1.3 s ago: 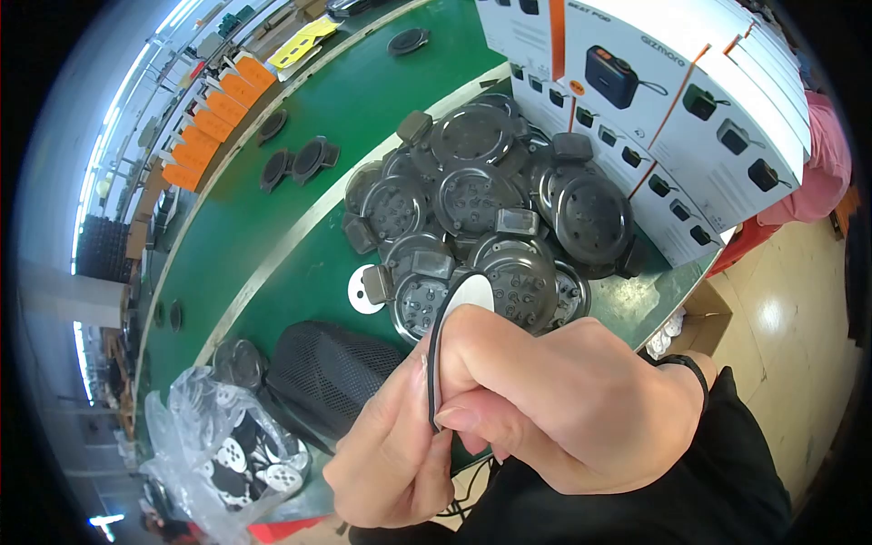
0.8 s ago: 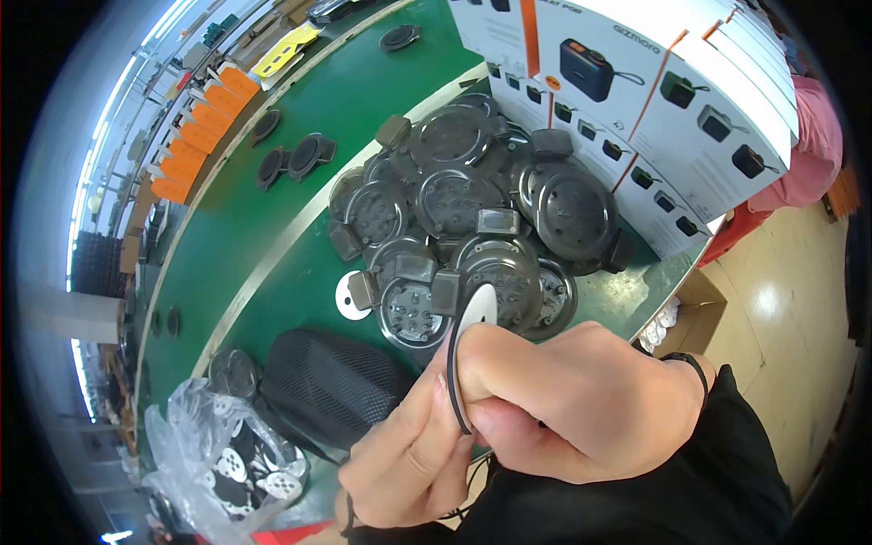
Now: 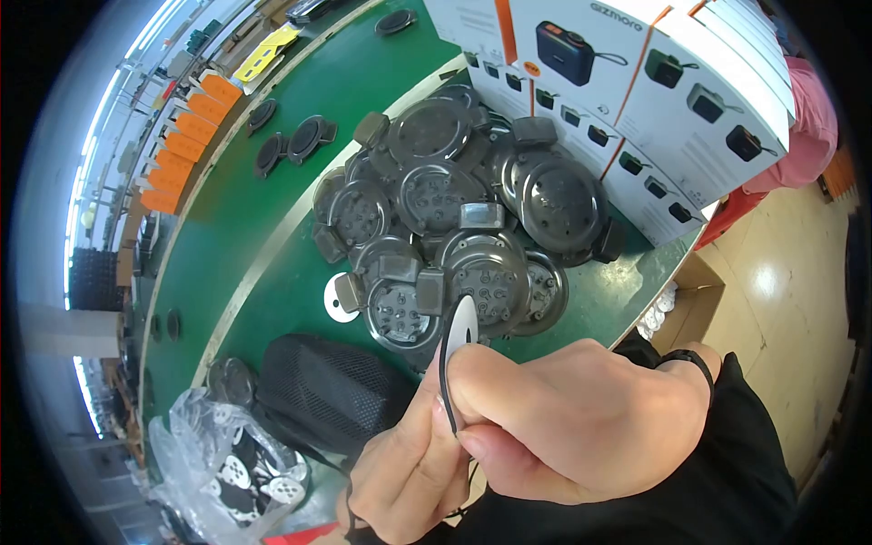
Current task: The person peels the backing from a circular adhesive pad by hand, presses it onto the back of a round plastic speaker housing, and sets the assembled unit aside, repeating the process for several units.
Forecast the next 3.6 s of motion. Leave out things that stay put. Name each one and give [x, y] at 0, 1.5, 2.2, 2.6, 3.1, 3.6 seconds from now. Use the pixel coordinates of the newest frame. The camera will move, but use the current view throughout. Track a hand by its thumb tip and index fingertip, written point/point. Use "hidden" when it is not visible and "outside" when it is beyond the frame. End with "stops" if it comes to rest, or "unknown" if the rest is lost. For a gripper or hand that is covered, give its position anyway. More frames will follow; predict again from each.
round black adhesive pad: [448, 364] [532, 378] [527, 408] [577, 355] [534, 387] [453, 463]
round dark plastic speaker housing: [403, 311] [403, 311] [403, 311] [400, 310] [351, 274] [419, 335]
left hand: [440, 417]/[438, 386] [506, 382]/[519, 363] [470, 386]/[482, 316] [422, 374]/[405, 287] [352, 299]/[348, 252] [419, 372]/[371, 283]
right hand: [482, 441]/[474, 410] [683, 298]/[674, 294] [547, 383]/[546, 367] [588, 332]/[594, 308] [555, 366]/[560, 340] [495, 434]/[500, 419]

